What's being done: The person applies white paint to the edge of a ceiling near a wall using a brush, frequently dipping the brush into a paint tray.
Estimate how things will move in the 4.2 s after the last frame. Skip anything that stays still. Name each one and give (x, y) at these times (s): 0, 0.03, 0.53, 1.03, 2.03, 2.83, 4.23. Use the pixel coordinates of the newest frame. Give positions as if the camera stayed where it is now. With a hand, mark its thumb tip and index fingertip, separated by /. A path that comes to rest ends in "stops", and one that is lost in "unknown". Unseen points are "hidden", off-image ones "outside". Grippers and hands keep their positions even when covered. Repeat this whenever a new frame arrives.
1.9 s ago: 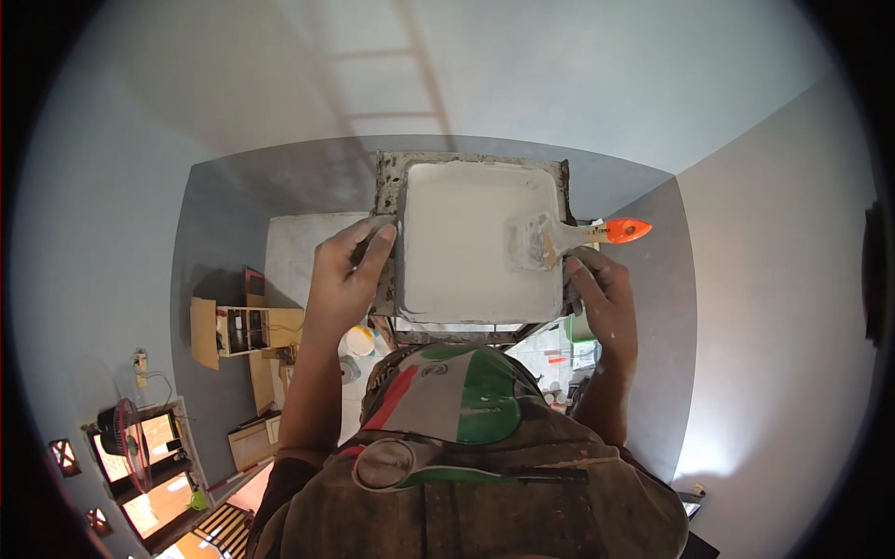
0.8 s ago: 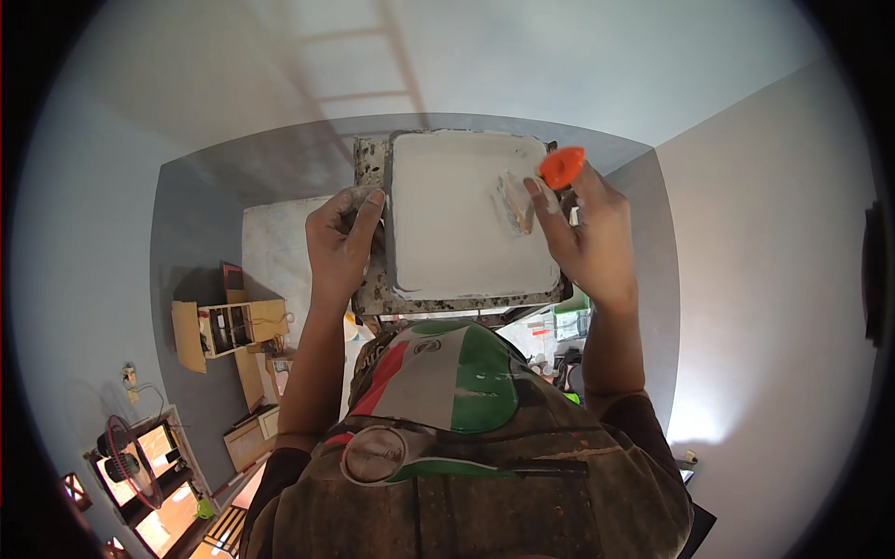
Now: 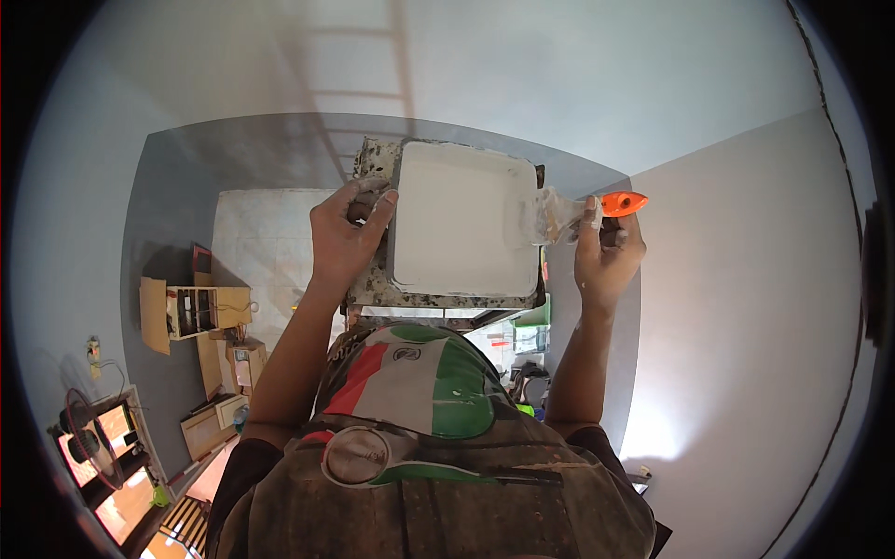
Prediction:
paintbrush with orange-tipped handle: (579, 211) (582, 213) (605, 211) (583, 192) (585, 218) (610, 202) (578, 212)
right hand: (590, 204)/(595, 206) (592, 206)/(597, 208) (620, 205)/(627, 206) (622, 187)/(611, 180) (619, 210)/(619, 205) (659, 194)/(650, 180) (615, 241)/(604, 231)

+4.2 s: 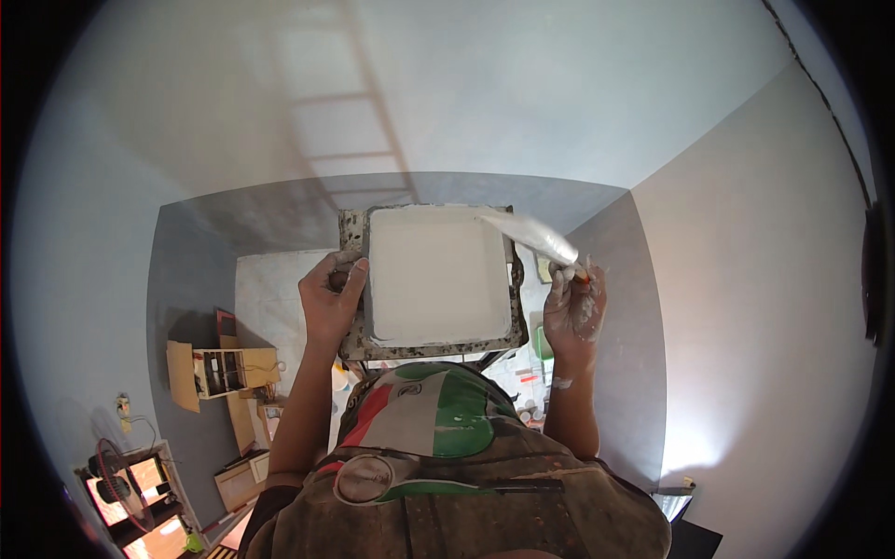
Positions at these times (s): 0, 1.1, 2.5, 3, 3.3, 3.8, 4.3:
paintbrush with orange-tipped handle: (550, 245) (564, 318) (548, 248) (545, 247) (555, 251) (583, 257) (542, 239)
right hand: (593, 266)/(579, 258) (593, 321)/(592, 314) (584, 272)/(581, 250) (579, 254)/(573, 243) (591, 262)/(589, 249) (628, 264)/(626, 248) (560, 270)/(560, 257)

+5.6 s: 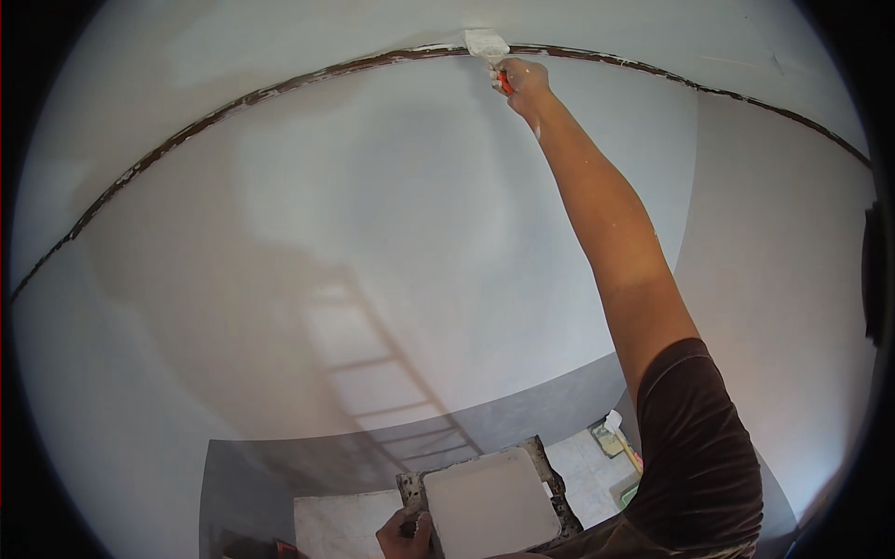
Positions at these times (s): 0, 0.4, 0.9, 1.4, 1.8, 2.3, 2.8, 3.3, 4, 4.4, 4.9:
paintbrush with orange-tipped handle: (494, 59) (519, 55) (490, 43) (478, 49) (472, 29) (447, 67) (454, 35) (427, 59) (370, 57) (372, 80) (345, 15)
right hand: (497, 65)/(494, 64) (524, 70)/(517, 62) (497, 49)/(492, 47) (484, 56)/(478, 53) (479, 49)/(466, 46) (449, 83)/(451, 73) (458, 38)/(450, 40) (432, 65)/(426, 65) (376, 75)/(373, 69) (374, 92)/(372, 88) (330, 18)/(344, 20)

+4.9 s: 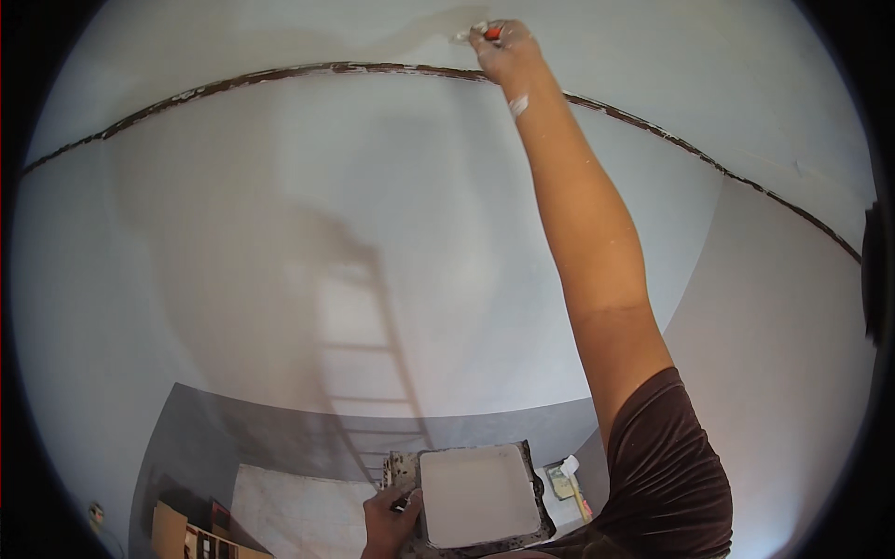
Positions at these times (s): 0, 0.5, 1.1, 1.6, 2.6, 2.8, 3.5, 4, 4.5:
paintbrush with orange-tipped handle: (478, 32) (513, 63) (472, 40) (475, 99) (582, 106) (584, 109) (616, 73) (581, 75) (574, 128)
square paint tray: (478, 496) (484, 496) (481, 496) (477, 496) (462, 496) (459, 494) (469, 494) (475, 493) (455, 497)
left hand: (414, 496)/(407, 493) (427, 494)/(418, 487) (416, 496)/(413, 487) (413, 495)/(411, 486) (404, 498)/(401, 503) (406, 498)/(397, 497) (423, 496)/(403, 495) (433, 494)/(405, 495) (404, 495)/(391, 492)
right hand: (466, 30)/(474, 36) (511, 70)/(509, 73) (471, 44)/(472, 44) (482, 126)/(482, 111) (580, 122)/(577, 109) (583, 121)/(584, 109) (601, 81)/(593, 84) (576, 97)/(574, 85) (568, 136)/(559, 136)

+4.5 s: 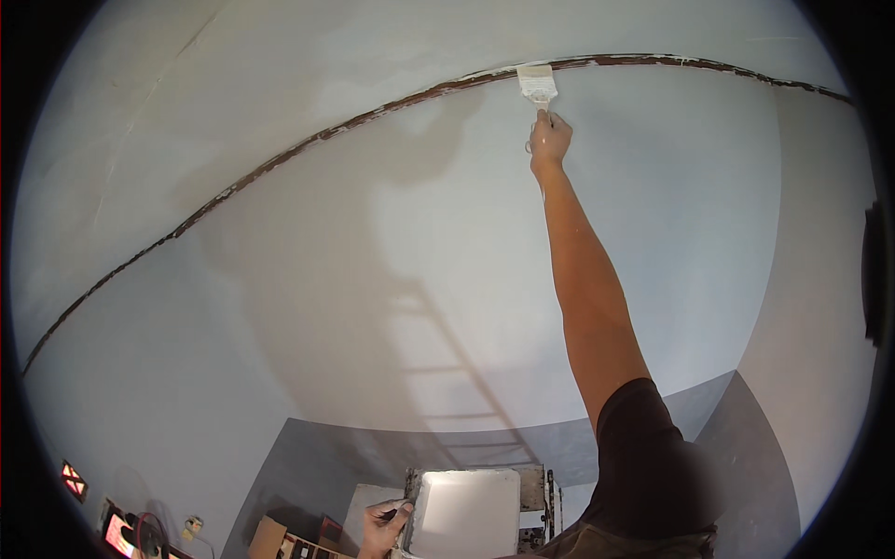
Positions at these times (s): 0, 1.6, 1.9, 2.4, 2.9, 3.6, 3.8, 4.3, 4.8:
paintbrush with orange-tipped handle: (543, 102) (534, 63) (494, 99) (421, 90) (441, 113) (439, 260) (507, 381) (530, 461) (525, 475)
left hand: (408, 508)/(406, 505) (409, 509)/(408, 504) (409, 511)/(410, 510) (410, 512)/(410, 512) (412, 513)/(413, 513) (418, 507)/(421, 510) (415, 510)/(417, 513) (410, 508)/(411, 501) (406, 487)/(409, 483)
right hand: (539, 113)/(531, 117) (527, 67)/(520, 76) (493, 108)/(488, 115) (423, 105)/(422, 114) (437, 118)/(438, 122) (461, 282)/(452, 285) (529, 395)/(517, 393) (537, 485)/(535, 471) (527, 498)/(530, 484)

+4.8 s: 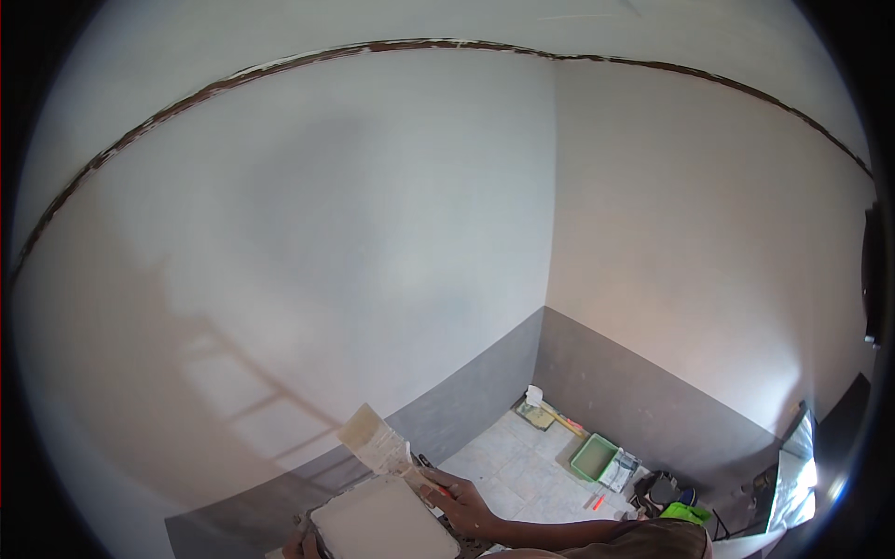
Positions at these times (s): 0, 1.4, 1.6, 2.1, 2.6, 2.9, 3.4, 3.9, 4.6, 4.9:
paintbrush with orange-tipped handle: (403, 468) (433, 471) (451, 474) (427, 464) (421, 462) (417, 483) (353, 500) (357, 494) (356, 503) (365, 502)
left hand: (306, 536)/(305, 530) (312, 528)/(308, 517) (322, 525)/(322, 520) (324, 534)/(328, 533) (323, 530)/(323, 519) (321, 533)/(318, 522) (322, 528)/(319, 517) stops
right hand: (422, 488)/(414, 474) (436, 500)/(443, 479) (453, 501)/(455, 482) (438, 488)/(429, 472) (434, 486)/(428, 474) (447, 496)/(442, 483) (349, 489)/(353, 486) (351, 478)/(357, 477) (356, 487)/(355, 488) (365, 490)/(366, 488)

